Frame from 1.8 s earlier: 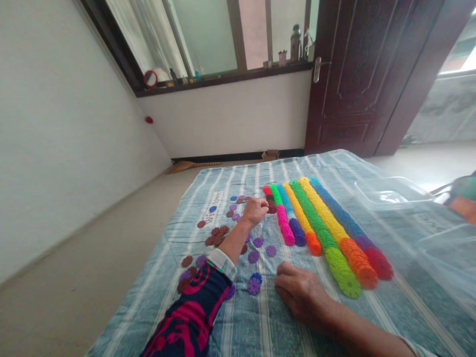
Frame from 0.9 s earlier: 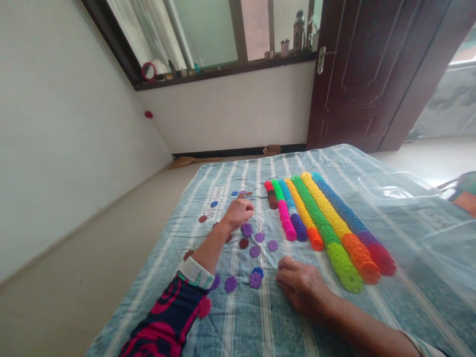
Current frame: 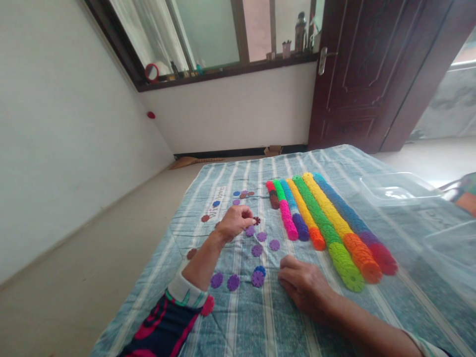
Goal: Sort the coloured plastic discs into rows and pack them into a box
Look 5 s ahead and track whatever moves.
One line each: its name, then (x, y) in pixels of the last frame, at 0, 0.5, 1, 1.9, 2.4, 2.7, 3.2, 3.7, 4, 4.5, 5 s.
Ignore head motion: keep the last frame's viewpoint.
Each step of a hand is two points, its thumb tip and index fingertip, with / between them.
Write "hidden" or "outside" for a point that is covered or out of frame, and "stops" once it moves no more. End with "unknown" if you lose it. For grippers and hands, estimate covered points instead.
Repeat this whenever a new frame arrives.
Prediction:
brown plastic disc: (257, 220) (276, 203) (275, 204) hidden hidden hidden hidden hidden hidden hidden hidden
brown plastic disc: (242, 220) (242, 220) (242, 220) (244, 220) (273, 207) (275, 206) (276, 206) hidden hidden hidden hidden
brown plastic disc: hidden hidden hidden hidden hidden hidden hidden hidden (230, 222) (233, 220) (239, 221)
left hand: (255, 222)/(252, 223) (273, 205)/(276, 206) (271, 204)/(274, 202) (242, 224)/(239, 226) (270, 209)/(271, 213) (272, 207)/(273, 209) (272, 206)/(271, 209) (226, 225)/(224, 229) (232, 224)/(230, 225) (235, 223)/(233, 218) (242, 221)/(240, 217)
right hand: (283, 277)/(287, 293) (285, 276)/(288, 292) (284, 277)/(287, 291) (284, 277)/(288, 292) (284, 276)/(288, 290) (284, 276)/(289, 290) (285, 276)/(288, 290) (285, 278)/(288, 293) (286, 278)/(284, 284) (288, 273)/(287, 277) (290, 270)/(289, 276)

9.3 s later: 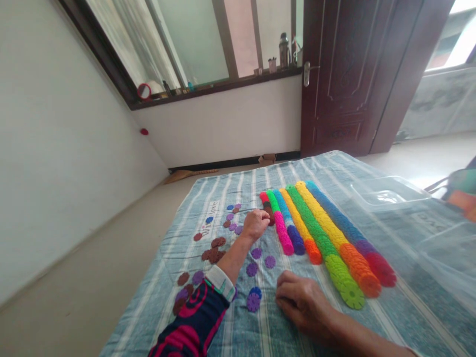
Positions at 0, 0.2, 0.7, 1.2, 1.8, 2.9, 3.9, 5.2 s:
brown plastic disc: (236, 210) (236, 210) hidden hidden (269, 221) (271, 225) hidden hidden
brown plastic disc: (227, 224) (227, 224) (227, 224) (227, 224) (227, 224) (227, 224) (269, 224) (271, 227)
left hand: (267, 221)/(271, 221) (267, 222)/(270, 220) (236, 212)/(240, 214) (237, 213)/(235, 213) (267, 224)/(269, 225) (219, 224)/(222, 226) (267, 225)/(268, 226) (221, 223)/(225, 225)

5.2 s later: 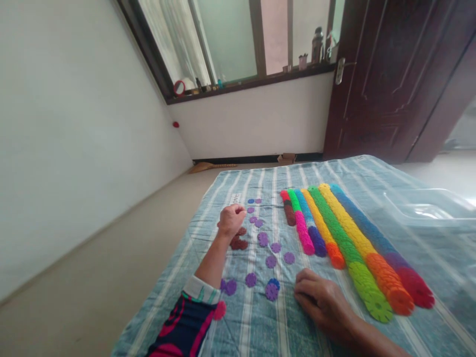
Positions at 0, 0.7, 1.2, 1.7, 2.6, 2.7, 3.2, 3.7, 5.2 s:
brown plastic disc: hidden (222, 226) (265, 224) (292, 220) (292, 223) (292, 223) (292, 223) (292, 223) hidden
brown plastic disc: hidden hidden hidden hidden hidden hidden hidden (234, 228) (292, 221)
left hand: (243, 212)/(246, 214) (223, 226)/(223, 226) (263, 222)/(267, 224) (288, 220)/(292, 223) (264, 215)/(267, 217) (250, 217)/(252, 219) (238, 234)/(238, 234) (235, 228)/(236, 230) (288, 221)/(289, 214)

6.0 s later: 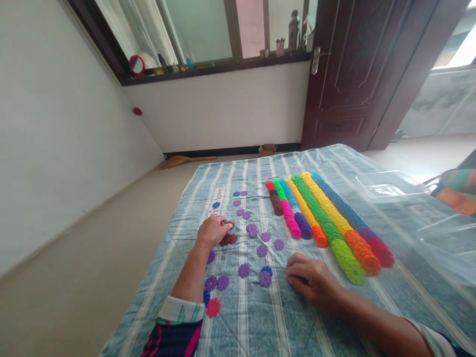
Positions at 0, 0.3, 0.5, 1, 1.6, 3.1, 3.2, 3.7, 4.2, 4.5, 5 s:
brown plastic disc: (230, 225) (231, 225) (230, 225) (231, 227) (238, 222) (279, 213) stops
left hand: (231, 225)/(227, 229) (230, 227)/(227, 230) (230, 229)/(228, 227) (229, 231)/(230, 228) (238, 222)/(237, 224) (275, 214)/(275, 213) (274, 214)/(274, 213) (240, 225)/(242, 228) (216, 242)/(218, 244) (214, 244)/(218, 246) (215, 246)/(215, 245)

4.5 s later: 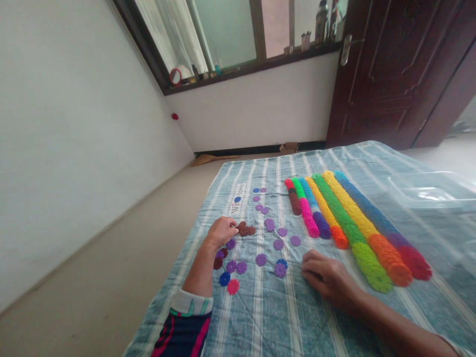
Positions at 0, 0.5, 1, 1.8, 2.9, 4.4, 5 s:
brown plastic disc: (236, 229) (236, 230) (238, 229) (242, 227) (299, 208) (298, 212) (298, 212)
left hand: (235, 231)/(238, 233) (235, 233)/(235, 232) (236, 229)/(238, 226) (240, 229)/(239, 229) (293, 208)/(297, 209) (241, 225)/(241, 230) (242, 224)/(242, 227)

